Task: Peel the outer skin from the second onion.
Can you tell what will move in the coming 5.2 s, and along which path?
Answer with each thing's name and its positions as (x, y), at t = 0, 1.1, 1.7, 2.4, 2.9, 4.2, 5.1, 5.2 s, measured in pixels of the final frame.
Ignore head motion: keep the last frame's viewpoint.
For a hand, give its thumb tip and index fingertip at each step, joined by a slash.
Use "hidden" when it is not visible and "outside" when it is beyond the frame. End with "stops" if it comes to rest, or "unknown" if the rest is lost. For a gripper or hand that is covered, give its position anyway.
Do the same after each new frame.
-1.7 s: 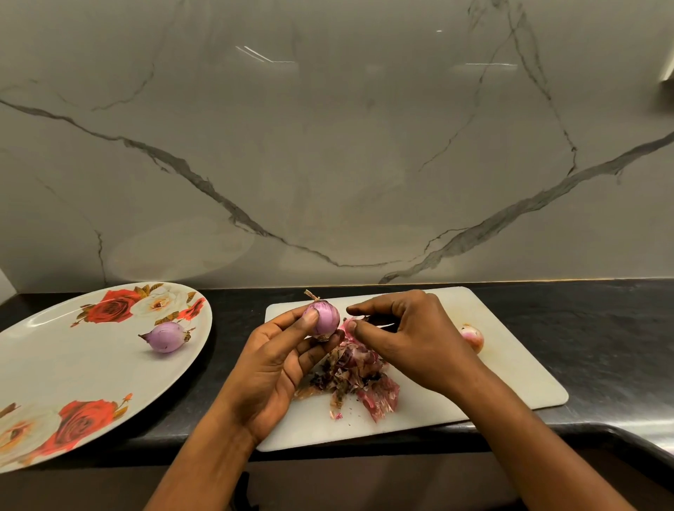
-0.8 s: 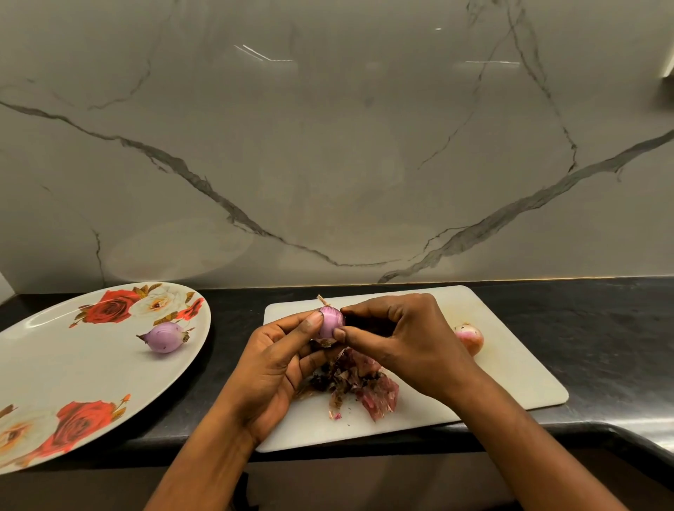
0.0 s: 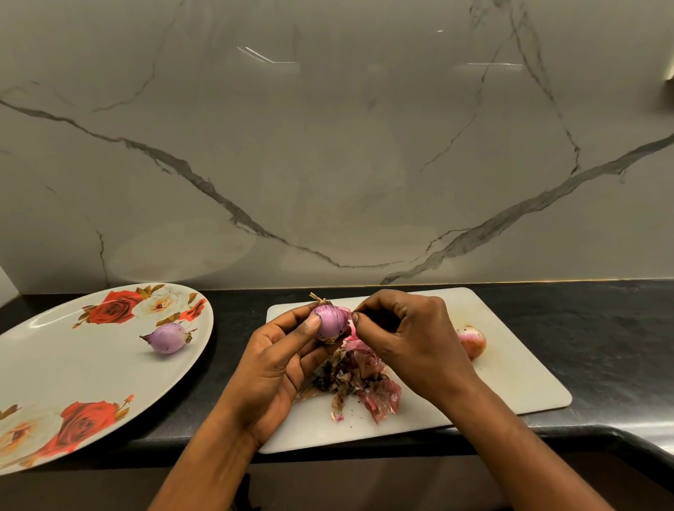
small purple onion: (329, 322) (327, 318) (324, 315) (318, 316) (323, 321) (321, 324) (331, 333) (334, 337)
left hand: (316, 321)/(324, 306) (306, 318)/(325, 307) (306, 316)/(318, 303) (305, 315)/(318, 307) (319, 322)/(326, 309) (312, 308)/(330, 311) (339, 357)/(334, 314) (343, 362)/(337, 315)
right hand: (357, 317)/(355, 312) (358, 322)/(351, 309) (371, 332)/(357, 309) (338, 336)/(332, 330) (340, 329)/(336, 312) (339, 332)/(331, 305) (345, 321)/(344, 302) (342, 323)/(340, 314)

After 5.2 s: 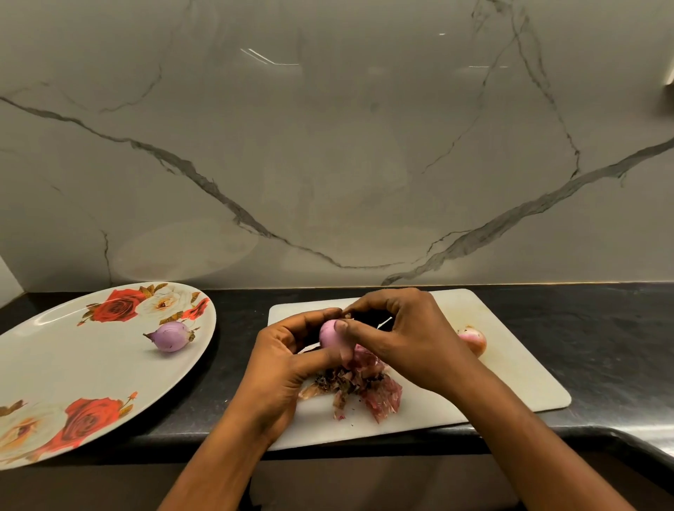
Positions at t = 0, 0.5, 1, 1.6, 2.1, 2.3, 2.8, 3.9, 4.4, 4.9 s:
small purple onion: (336, 336) (337, 334) (335, 333) (334, 332) (333, 332) (331, 331) (330, 326) (351, 312) (343, 311) (338, 314)
left hand: (345, 361)/(339, 315) (343, 355)/(340, 317) (339, 341)/(338, 317) (326, 325)/(339, 308) (327, 328)/(337, 308) (324, 328)/(335, 306) (321, 323)/(331, 302) (342, 337)/(341, 303) (345, 332)/(336, 304) (353, 339)/(338, 294)
right hand: (344, 322)/(342, 313) (352, 311)/(349, 321) (356, 309)/(344, 320) (358, 325)/(346, 313) (354, 317)/(344, 319) (356, 314)/(340, 314) (370, 320)/(363, 305) (364, 318)/(356, 287) (365, 314)/(352, 283) (354, 315)/(341, 297)

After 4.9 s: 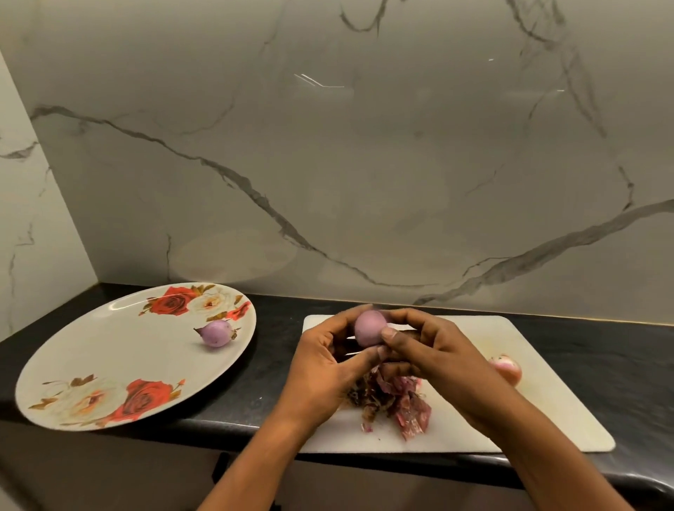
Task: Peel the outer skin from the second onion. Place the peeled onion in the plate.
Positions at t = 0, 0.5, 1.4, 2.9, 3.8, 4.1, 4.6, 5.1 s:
small purple onion: (371, 328) (375, 337) (372, 337) (368, 336) (372, 334) (356, 325) (203, 336) (186, 353)
left hand: (384, 354)/(372, 309) (385, 363)/(377, 316) (383, 363)/(377, 320) (383, 364)/(372, 324) (380, 355)/(366, 313) (368, 343)/(346, 301) (216, 340)/(198, 316) (196, 357)/(179, 333)
right hand: (386, 330)/(375, 312) (397, 333)/(383, 320) (389, 345)/(380, 319) (393, 340)/(383, 328) (403, 352)/(395, 341) (391, 358)/(383, 337) (375, 362)/(368, 348) (350, 387)/(336, 352)

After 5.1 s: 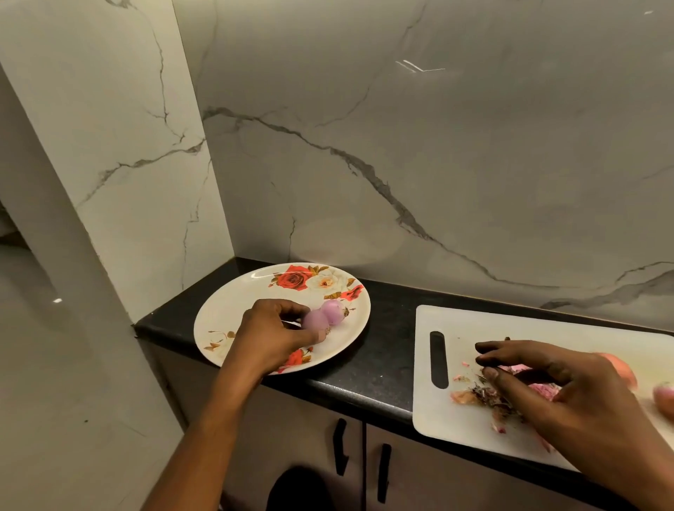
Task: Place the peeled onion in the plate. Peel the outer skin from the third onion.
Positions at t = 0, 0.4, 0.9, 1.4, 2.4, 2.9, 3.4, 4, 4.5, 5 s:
small onion with orange-brown streaked skin: (616, 372) (616, 372) (616, 372) (616, 372) (517, 324) (514, 329) (513, 328) (511, 329) (511, 332) (515, 337)
left hand: (324, 329)/(309, 305) (348, 315)/(329, 281) (527, 344)/(516, 320) (565, 371)/(561, 347) (511, 337)/(508, 299) (518, 355)/(512, 308) (513, 354)/(511, 309) (506, 348)/(505, 307) (508, 348)/(511, 310) (512, 355)/(511, 314)
right hand: (497, 381)/(481, 343) (513, 380)/(495, 351) (582, 361)/(569, 341) (635, 390)/(636, 353) (535, 326)/(523, 307) (532, 328)/(520, 313) (528, 333)/(518, 310) (530, 346)/(523, 313) (537, 338)/(524, 315) (529, 336)/(521, 317)

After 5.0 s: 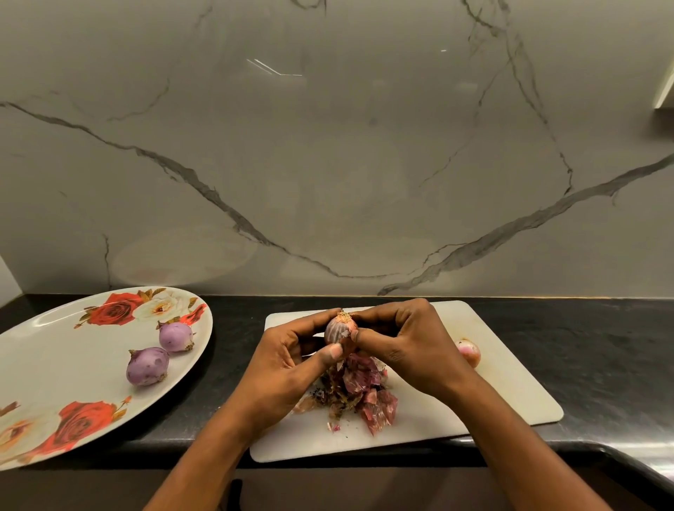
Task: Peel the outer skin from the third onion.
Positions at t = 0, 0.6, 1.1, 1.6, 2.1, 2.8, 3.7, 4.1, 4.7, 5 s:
right hand: (349, 331)/(344, 313) (349, 332)/(344, 309) (358, 322)/(349, 309) (363, 332)/(357, 314) (360, 332)/(356, 316) (363, 333)/(357, 319) (360, 334)/(355, 330) (359, 335)/(354, 331) (368, 332)/(362, 316) (350, 329)/(346, 318)

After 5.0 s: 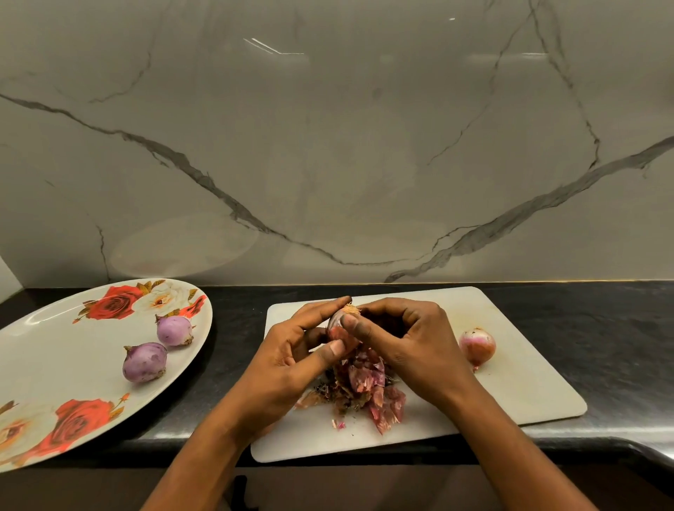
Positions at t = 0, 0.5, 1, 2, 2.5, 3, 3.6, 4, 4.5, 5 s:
small onion with orange-brown streaked skin: (344, 327) (341, 321) (336, 319) (334, 331) stops
left hand: (340, 346)/(347, 300) (337, 344)/(338, 298) (326, 328)/(329, 303) (317, 329)/(330, 302) (316, 324)/(329, 303) (316, 323)/(329, 297) (322, 329)/(331, 306) (320, 327)/(329, 304) (321, 330)/(327, 299) (320, 334)/(327, 303)
right hand: (354, 321)/(350, 309) (364, 307)/(352, 299) (336, 331)/(333, 291) (382, 312)/(368, 292) (379, 307)/(367, 288) (386, 314)/(368, 290) (352, 317)/(348, 305) (368, 307)/(365, 293) (355, 311)/(350, 298) (351, 325)/(346, 311)

